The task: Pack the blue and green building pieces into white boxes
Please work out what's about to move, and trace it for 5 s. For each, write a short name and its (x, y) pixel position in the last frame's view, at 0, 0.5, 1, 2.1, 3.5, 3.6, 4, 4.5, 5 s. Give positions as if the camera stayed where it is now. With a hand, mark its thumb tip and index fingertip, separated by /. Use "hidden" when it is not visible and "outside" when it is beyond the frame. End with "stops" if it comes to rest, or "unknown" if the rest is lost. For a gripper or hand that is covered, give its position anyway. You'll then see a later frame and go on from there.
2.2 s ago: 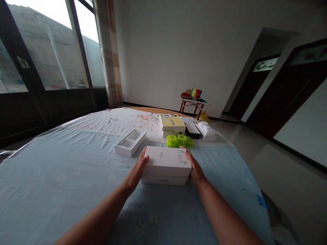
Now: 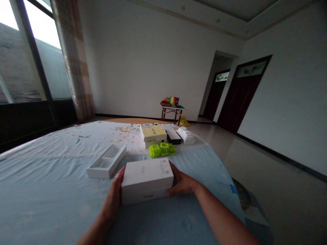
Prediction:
white lidded box: (147, 180) (147, 182) (178, 162) (204, 141) (195, 139) stops
open white box: (107, 163) (107, 163) (107, 163) (107, 163) (107, 163) (107, 163) (107, 163) (117, 173) (127, 185)
white plastic insert tray: (107, 159) (107, 159) (107, 159) (107, 159) (107, 159) (107, 159) (107, 159) (116, 168) (127, 179)
left hand: (120, 172)/(128, 167) (122, 173)/(129, 168) (122, 173)/(128, 170) (125, 170)/(129, 166) (129, 177)/(133, 172) (132, 178)/(133, 173) (115, 169)/(97, 163) unknown
right hand: (172, 199)/(166, 160) (171, 203)/(170, 161) (194, 174)/(198, 152) (202, 146)/(217, 144) (174, 152)/(173, 147) (167, 154)/(165, 151) (173, 156)/(171, 153) (180, 156)/(178, 153) (156, 162)/(154, 160)

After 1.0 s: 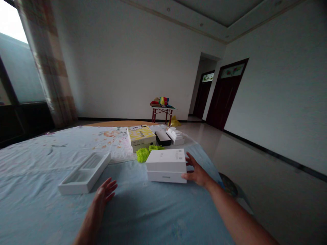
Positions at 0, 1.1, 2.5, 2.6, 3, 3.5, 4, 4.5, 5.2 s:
white lidded box: (167, 165) (193, 141) (184, 139) stops
open white box: (86, 175) (86, 175) (86, 175) (86, 175) (86, 175) (97, 186) (110, 198) (105, 205) (113, 205)
white plastic insert tray: (86, 170) (86, 170) (86, 170) (86, 170) (86, 170) (97, 181) (110, 193) (104, 191) (112, 162)
left hand: (102, 186)/(111, 181) (107, 182)/(113, 176) (111, 190)/(117, 183) (115, 191)/(117, 184) (93, 183)/(71, 178) unknown
right hand: (183, 177)/(187, 153) (192, 146)/(205, 142) (163, 155)/(162, 150) (155, 159)/(153, 155) (162, 159)/(160, 156) (170, 159)/(168, 155) (143, 168)/(141, 167) (103, 195)/(112, 189) (105, 166)/(112, 167)

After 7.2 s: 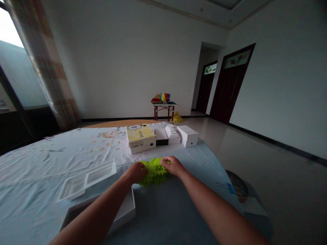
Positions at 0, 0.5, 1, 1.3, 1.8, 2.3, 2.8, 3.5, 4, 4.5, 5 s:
open white box: (101, 214) (101, 214) (101, 214) (101, 214) (101, 214) (101, 214) (101, 214) (101, 214) (101, 226) stops
pile of green building pieces: (154, 171) (148, 196) stops
bunch of green building pieces: hidden hidden hidden hidden (145, 184) (145, 186) (136, 177) (86, 220) (80, 230) (77, 234) (79, 235)
left hand: (150, 168)/(146, 172) (143, 171)/(140, 168) unknown
right hand: (162, 162)/(162, 162) (164, 167)/(164, 164) (142, 170)/(140, 162) (139, 171)/(139, 159) (145, 197)/(140, 178) (149, 197)/(140, 179) (135, 192)/(130, 172) outside/(76, 214) outside/(70, 219) (84, 238)/(87, 230) (95, 218)/(94, 202)

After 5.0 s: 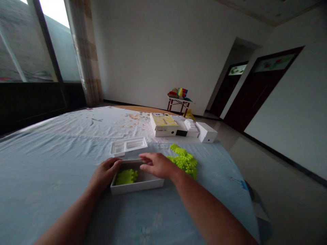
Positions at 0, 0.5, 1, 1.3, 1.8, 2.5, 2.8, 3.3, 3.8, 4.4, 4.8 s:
bunch of green building pieces: hidden (169, 162) (168, 161) (168, 160) (169, 161) (169, 162) (169, 161) (131, 166) (126, 175) (124, 176) (126, 174)
right hand: (142, 169)/(138, 159) (171, 173)/(165, 155) (172, 170)/(165, 157) (171, 169)/(165, 156) (173, 172)/(164, 154) (174, 170)/(165, 158) (173, 168)/(166, 156) (134, 179)/(127, 159) (129, 178)/(128, 160) (129, 180)/(131, 176) (167, 160)/(166, 152)

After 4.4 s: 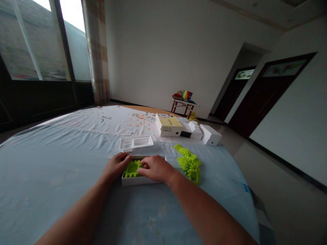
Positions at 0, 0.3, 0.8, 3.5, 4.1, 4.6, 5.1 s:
bunch of green building pieces: hidden hidden (194, 175) (189, 177) (192, 173) (186, 180) (181, 167)
right hand: (138, 173)/(139, 169) (173, 157)/(172, 150) (197, 189)/(191, 166) (194, 186)/(183, 168) (194, 184)/(189, 162) (191, 190)/(180, 173) (182, 178)/(175, 159)

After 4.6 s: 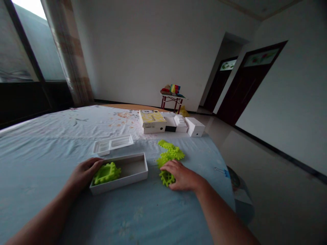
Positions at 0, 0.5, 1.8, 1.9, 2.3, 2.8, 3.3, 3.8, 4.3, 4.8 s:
bunch of green building pieces: (168, 177) (159, 165) (128, 172) stops
bunch of green building pieces: hidden hidden hidden hidden hidden hidden (176, 149) (170, 160) (169, 159) (168, 156)
right hand: (171, 186)/(160, 171) (159, 177)/(151, 158) (130, 168)/(124, 162) (138, 159)/(133, 153) (168, 171)/(166, 157) (171, 167)/(163, 154) (179, 155)/(177, 143) (172, 170)/(168, 156) (171, 168)/(168, 156) (166, 166)/(165, 151)

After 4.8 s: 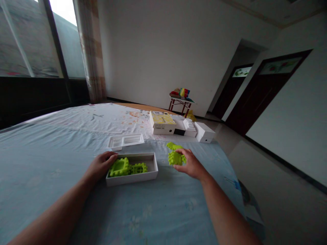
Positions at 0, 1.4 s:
bunch of green building pieces: (177, 159) (138, 167)
right hand: (175, 167)/(175, 153) (174, 146)/(172, 143)

